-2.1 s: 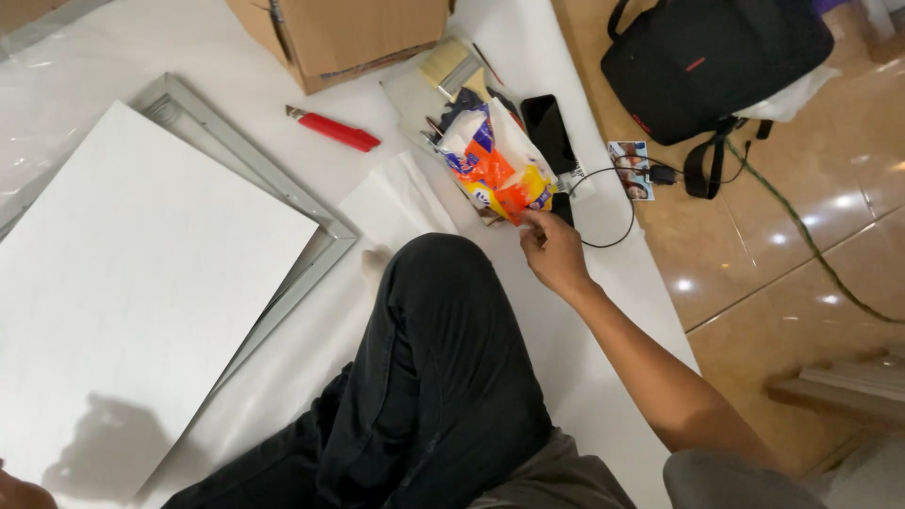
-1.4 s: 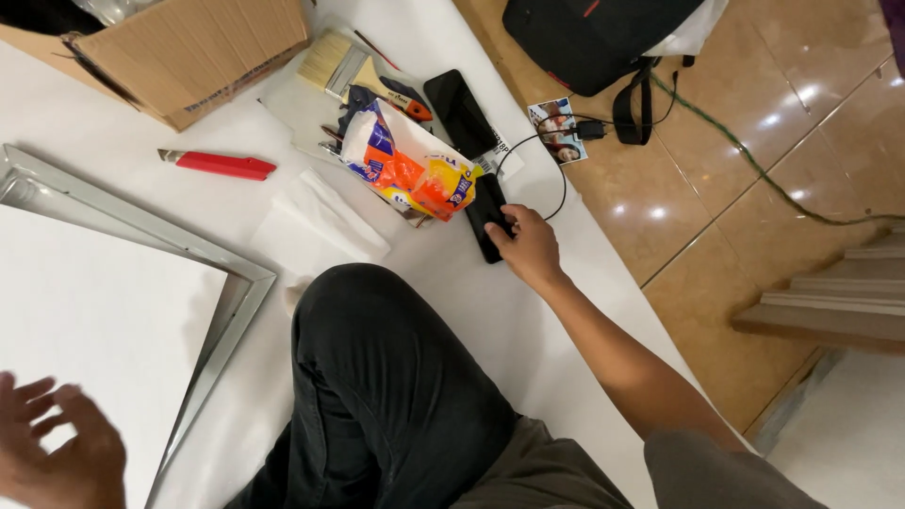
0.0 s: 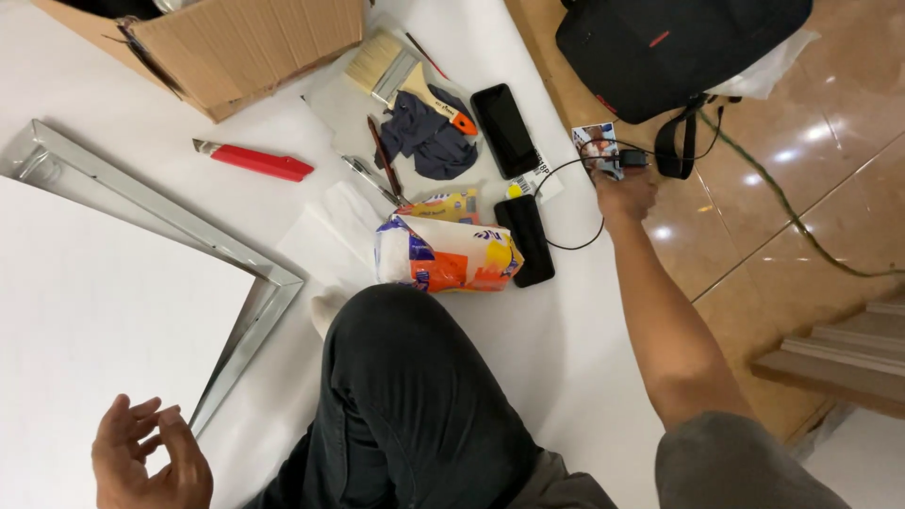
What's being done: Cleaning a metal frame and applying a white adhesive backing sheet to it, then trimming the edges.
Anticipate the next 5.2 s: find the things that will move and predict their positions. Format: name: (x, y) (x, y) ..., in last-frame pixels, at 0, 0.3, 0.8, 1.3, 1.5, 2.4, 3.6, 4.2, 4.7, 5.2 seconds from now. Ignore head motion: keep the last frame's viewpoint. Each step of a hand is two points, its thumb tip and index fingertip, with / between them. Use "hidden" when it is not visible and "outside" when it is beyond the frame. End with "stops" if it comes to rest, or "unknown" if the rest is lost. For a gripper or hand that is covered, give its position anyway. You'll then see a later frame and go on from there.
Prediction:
black-handled scissors: hidden hidden hidden hidden hidden outside (520, 234) (542, 282) (548, 275) (480, 200)
left hand: (171, 417)/(122, 405) (181, 408)/(134, 389) (179, 402)/(136, 383) (204, 406)/(198, 413) (206, 406)/(219, 442) (198, 393)/(207, 389) (308, 439)/(314, 443) outside outside (227, 439)/(196, 419)
right hand: (601, 172)/(623, 177) (623, 179)/(618, 175) (584, 186)/(596, 173) (376, 99)/(381, 90) (190, 35)/(185, 13) outside (514, 281)/(526, 252) (549, 320)/(565, 295) (555, 318)/(568, 295) (496, 248)/(500, 216)

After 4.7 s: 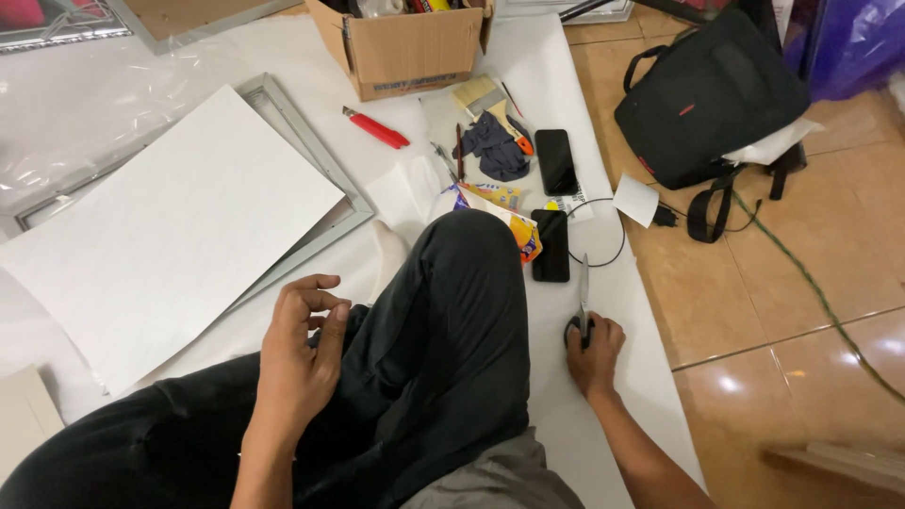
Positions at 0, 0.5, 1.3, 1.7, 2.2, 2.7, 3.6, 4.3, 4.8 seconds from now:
large white backing sheet: (172, 238) (172, 238) (172, 238) (172, 238) (172, 238) (172, 238) (171, 227) (147, 226) (124, 224)
orange and white tissue pack: (495, 219) (495, 219) (499, 230) (440, 219) stops
black-handled scissors: (584, 305) (533, 211) (503, 178) stops
red utility knife: (376, 129) (376, 129) (376, 129) (373, 122) (385, 145) (396, 149) (414, 156) stops
left hand: (346, 307)/(337, 307) (299, 267)/(287, 250) (295, 258)/(279, 239) (293, 257)/(279, 240) (292, 259)/(278, 243) (151, 259)/(140, 259) (72, 335)/(68, 345) outside/(10, 309) outside
right hand: (575, 330)/(592, 312) (534, 238)/(543, 211) (447, 221)/(438, 207) (391, 156)/(396, 145) (396, 158)/(396, 141) (313, 171)/(335, 156) (300, 186)/(321, 185) (311, 170)/(316, 167) (295, 170)/(294, 169)

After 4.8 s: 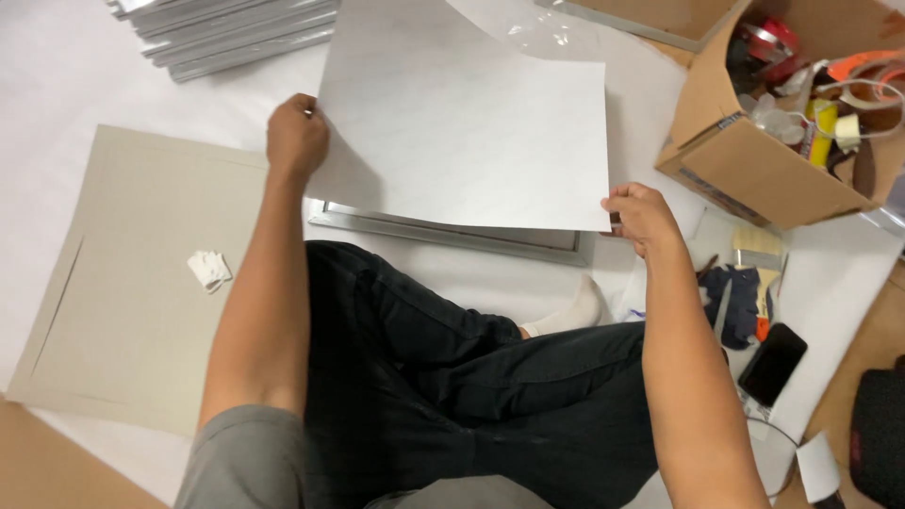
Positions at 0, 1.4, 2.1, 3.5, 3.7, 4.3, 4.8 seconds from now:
large white backing sheet: (455, 130) (469, 172) (455, 162) (452, 147) (442, 146) (453, 152) (437, 123)
left hand: (311, 113)/(318, 109) (366, 139)/(330, 136) (561, 231)/(558, 231) (560, 251)/(560, 234) (488, 160)/(467, 134) (324, 158)/(304, 168) (330, 167)/(325, 163)
right hand: (608, 202)/(605, 200) (592, 253)/(589, 255) (593, 220)/(594, 213) (568, 223)/(577, 223) (562, 222)/(568, 228) (577, 228)/(577, 228) (644, 157)/(636, 143)

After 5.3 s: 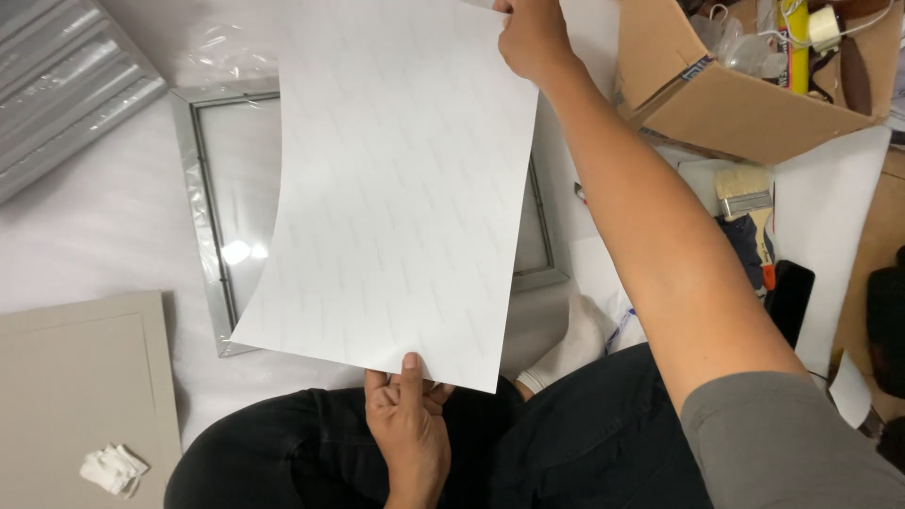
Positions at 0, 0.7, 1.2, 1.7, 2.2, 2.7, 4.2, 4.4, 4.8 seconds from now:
large white backing sheet: (396, 184) (433, 210) (443, 236) (444, 243) (382, 242) (395, 238) (381, 252) (355, 295) (226, 346)
black-handled scissors: (722, 296) (722, 296) (721, 291) (726, 299) (730, 287) (744, 266) (682, 257) (671, 272) (668, 287)
left hand: (410, 360)/(406, 343) (452, 340)/(454, 331) (466, 355)/(468, 345) (470, 352)/(470, 342) (400, 352)/(362, 367) (367, 344)/(345, 331) (385, 346)/(371, 338) (330, 354)/(316, 351) (80, 416)/(97, 445)
right hand: (520, 24)/(508, 26) (628, 347)/(612, 307) (718, 314)/(741, 303) (723, 334)/(750, 319) (725, 326)/(743, 305) (735, 333)/(730, 277) (676, 277)/(679, 271) (670, 287)/(677, 277) (569, 242)/(564, 254)

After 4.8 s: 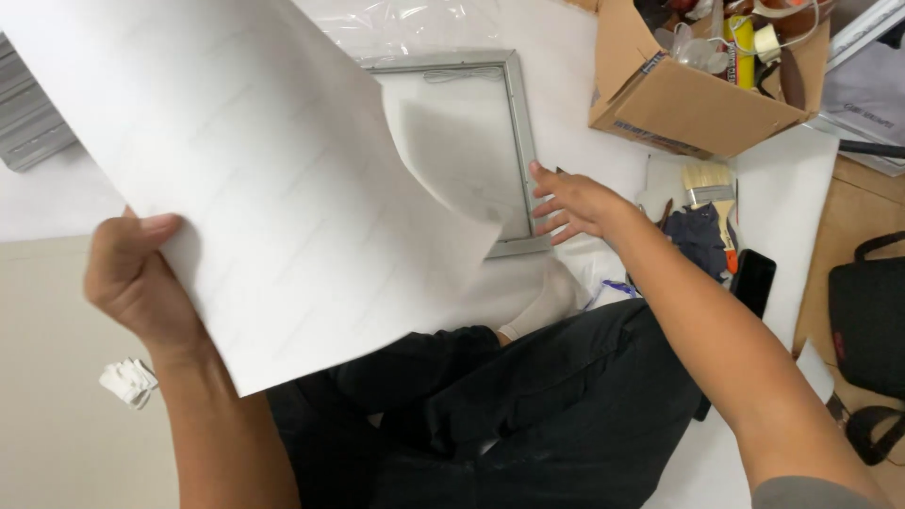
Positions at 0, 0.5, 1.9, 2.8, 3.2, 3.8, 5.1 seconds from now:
large white backing sheet: (262, 191) (212, 233) (365, 136) (358, 150) stops
left hand: (151, 215)/(160, 236) (84, 231)/(99, 245) (232, 229)/(168, 195) (244, 238)/(184, 200) (246, 241)/(187, 201) (242, 249)/(185, 204) (238, 249)/(187, 204)
right hand: (535, 169)/(535, 199) (402, 237)/(408, 275) (502, 142)/(501, 138) (510, 203)/(518, 191) (515, 208)/(526, 193) (510, 220)/(524, 192) (513, 211)/(525, 193)

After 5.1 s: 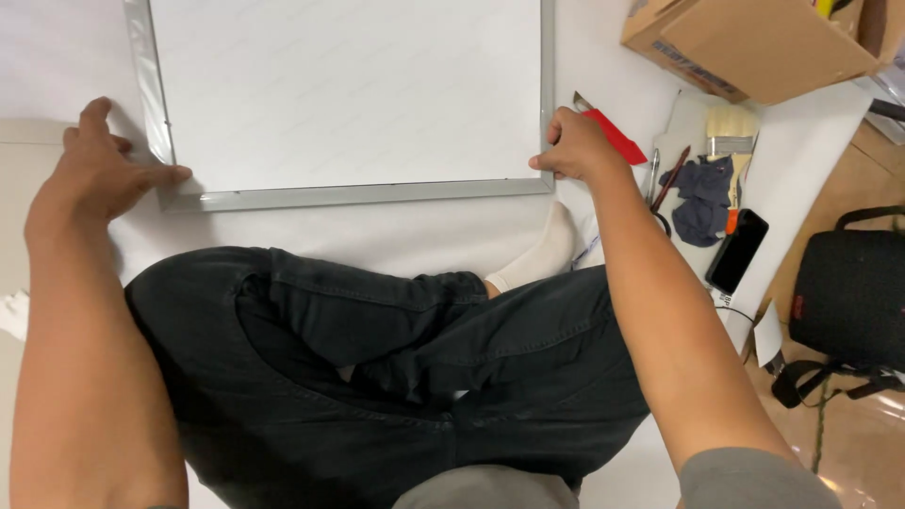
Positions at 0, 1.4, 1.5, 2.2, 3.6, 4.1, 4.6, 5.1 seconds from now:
large white backing sheet: (353, 71) (381, 64) (392, 70) (418, 95) (434, 86) (417, 69) (386, 60) (329, 131)
left hand: (184, 180)/(103, 107) (461, 173)/(479, 205) (523, 157)/(529, 184) (506, 182)/(510, 185) (325, 149)/(293, 92) (256, 142)/(206, 137) (98, 80)/(55, 69) (79, 63)/(91, 59)
right hand: (535, 166)/(552, 146) (573, 101)/(573, 90) (576, 109)/(573, 99) (572, 148)/(574, 104) (581, 140)/(580, 116) (626, 127)/(620, 95) (670, 175)/(678, 102) (460, 23)/outside

